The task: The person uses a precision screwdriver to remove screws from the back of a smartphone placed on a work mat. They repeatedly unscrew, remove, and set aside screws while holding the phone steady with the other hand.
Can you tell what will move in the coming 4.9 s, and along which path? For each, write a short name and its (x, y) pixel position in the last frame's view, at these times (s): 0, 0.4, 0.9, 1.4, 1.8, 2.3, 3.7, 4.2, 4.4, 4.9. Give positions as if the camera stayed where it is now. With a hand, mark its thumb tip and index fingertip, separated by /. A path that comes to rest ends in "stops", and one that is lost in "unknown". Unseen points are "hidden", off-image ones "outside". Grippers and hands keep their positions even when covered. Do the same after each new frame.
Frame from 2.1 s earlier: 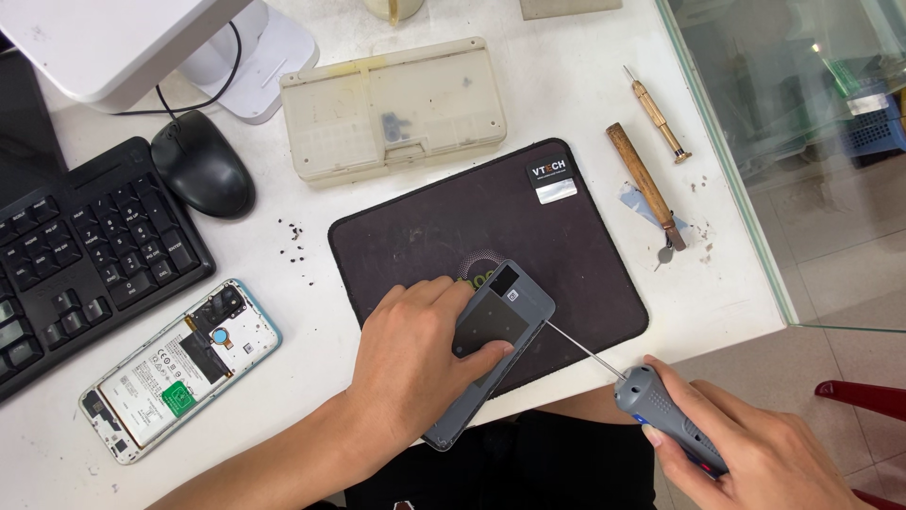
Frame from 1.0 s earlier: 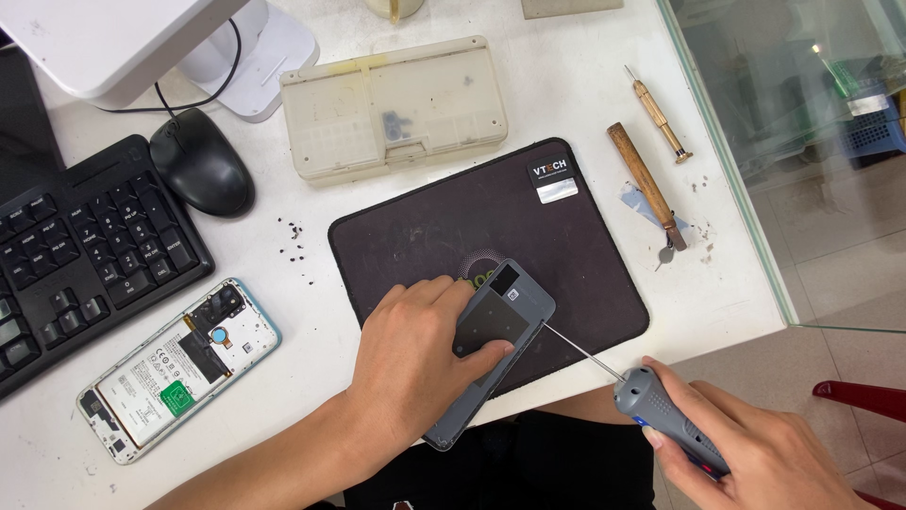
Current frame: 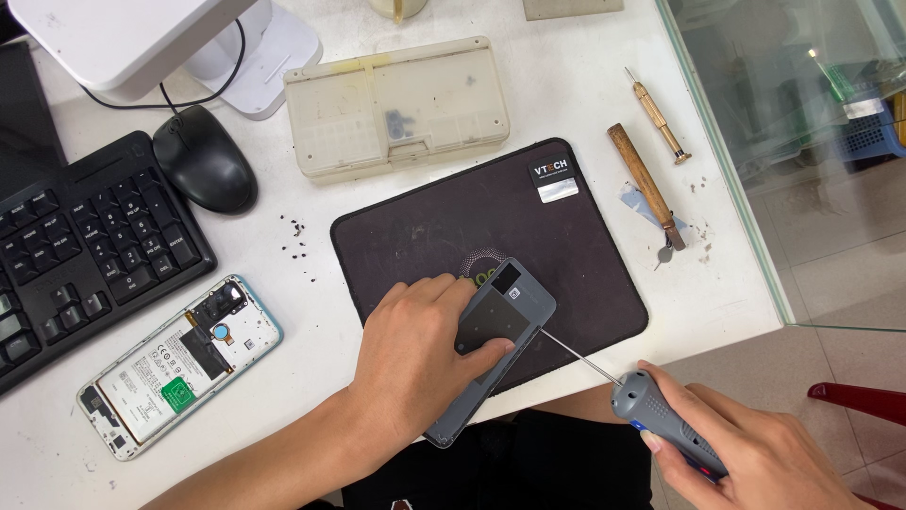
gray phone back cover: (490, 353) (491, 353) (491, 353) (491, 354) (495, 331) (478, 336) (481, 342) (483, 351) stops
gray electric rotary screwdriver: (662, 421) (665, 420) (664, 424) (665, 420) (667, 437) (587, 461) (655, 422) (671, 419) (657, 419) (659, 417)
left hand: (505, 351)/(471, 324) (506, 353)/(474, 314) (505, 353)/(473, 313) (504, 354)/(473, 318) (551, 378)/(529, 313) (527, 385)/(542, 385) (482, 345)/(426, 279) (509, 346)/(480, 310) (512, 342)/(486, 310) (510, 341)/(477, 326)
right hand: (665, 451)/(655, 375) (663, 449)/(659, 375) (663, 456)/(650, 378) (662, 449)/(658, 378) (667, 455)/(651, 392) (617, 481)/(565, 427) (655, 439)/(659, 382) (668, 444)/(668, 367) (660, 450)/(653, 371) (660, 449)/(651, 366)

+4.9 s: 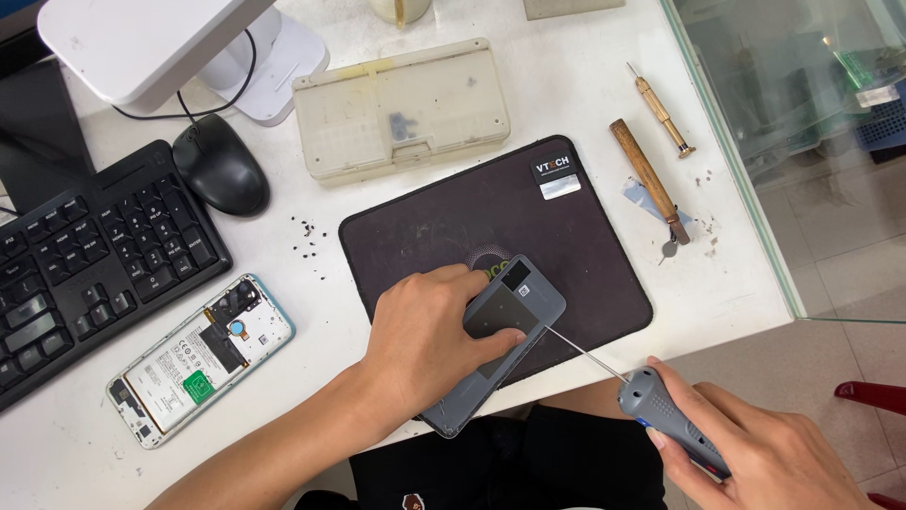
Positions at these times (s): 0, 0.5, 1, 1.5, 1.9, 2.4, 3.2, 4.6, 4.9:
gray electric rotary screwdriver: (670, 417) (669, 421) (667, 421) (665, 427) (666, 426) (664, 429) stops
right hand: (671, 448)/(662, 364) (669, 452)/(660, 370) (667, 452)/(663, 375) (665, 458)/(662, 380) (667, 456)/(657, 376) (665, 460)/(662, 384) stops

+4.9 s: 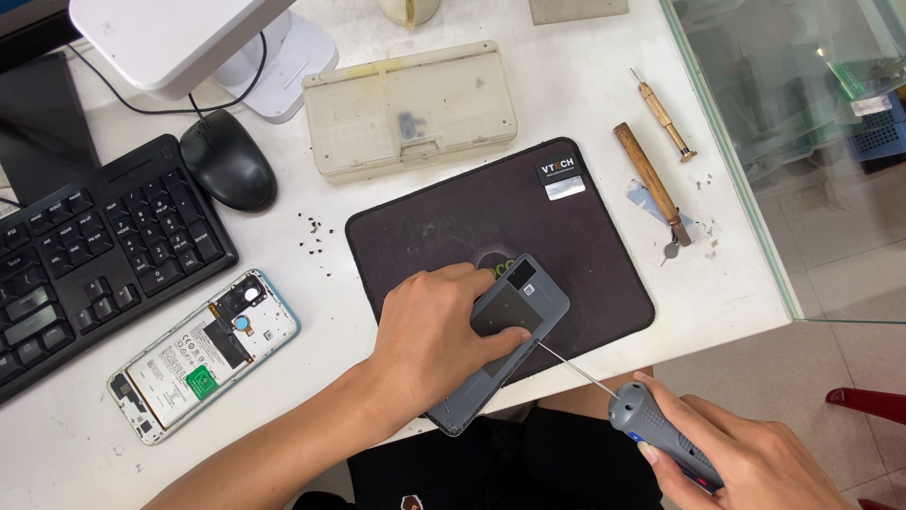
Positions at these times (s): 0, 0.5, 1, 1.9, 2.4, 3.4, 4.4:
gray phone back cover: (495, 346) (495, 346) (495, 345) (496, 345) (497, 345) (496, 345) (497, 321)
gray electric rotary screwdriver: (660, 432) (661, 432) (658, 431) (660, 432) (659, 432) (657, 435) (639, 435)
left hand: (520, 339)/(485, 323) (519, 338)/(486, 319) (521, 338)/(488, 321) (521, 339)/(484, 323) (521, 338)/(486, 322) (520, 338)/(487, 319) (575, 377)/(575, 369)
right hand: (659, 461)/(658, 385) (662, 460)/(660, 388) (662, 462)/(660, 389) (659, 464)/(655, 388) (664, 465)/(654, 388) (656, 465)/(648, 392) (624, 452)/(642, 379)

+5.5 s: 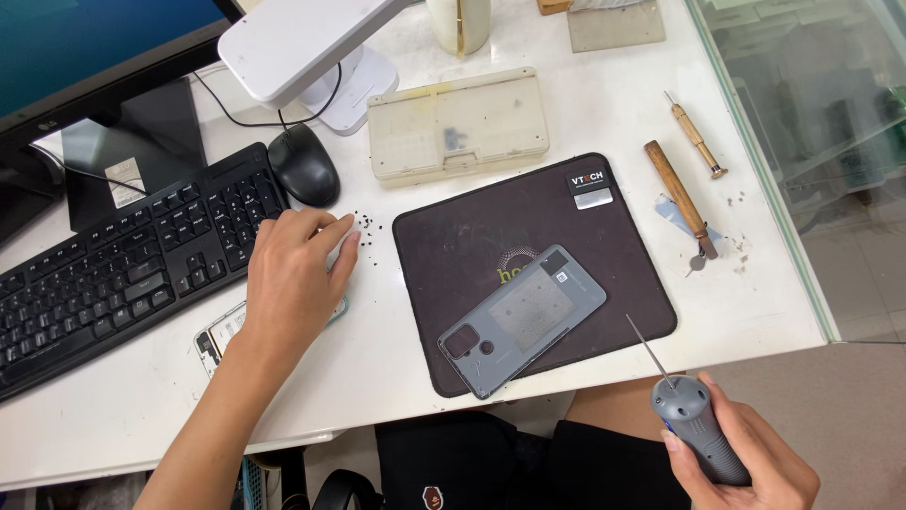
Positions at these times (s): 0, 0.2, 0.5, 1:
left hand: (353, 239)/(349, 225) (380, 246)/(377, 225) (542, 329)/(487, 285) (539, 323)/(507, 299)
right hand: (676, 434)/(706, 377) (679, 434)/(705, 381) (687, 449)/(698, 383) (705, 456)/(693, 373)

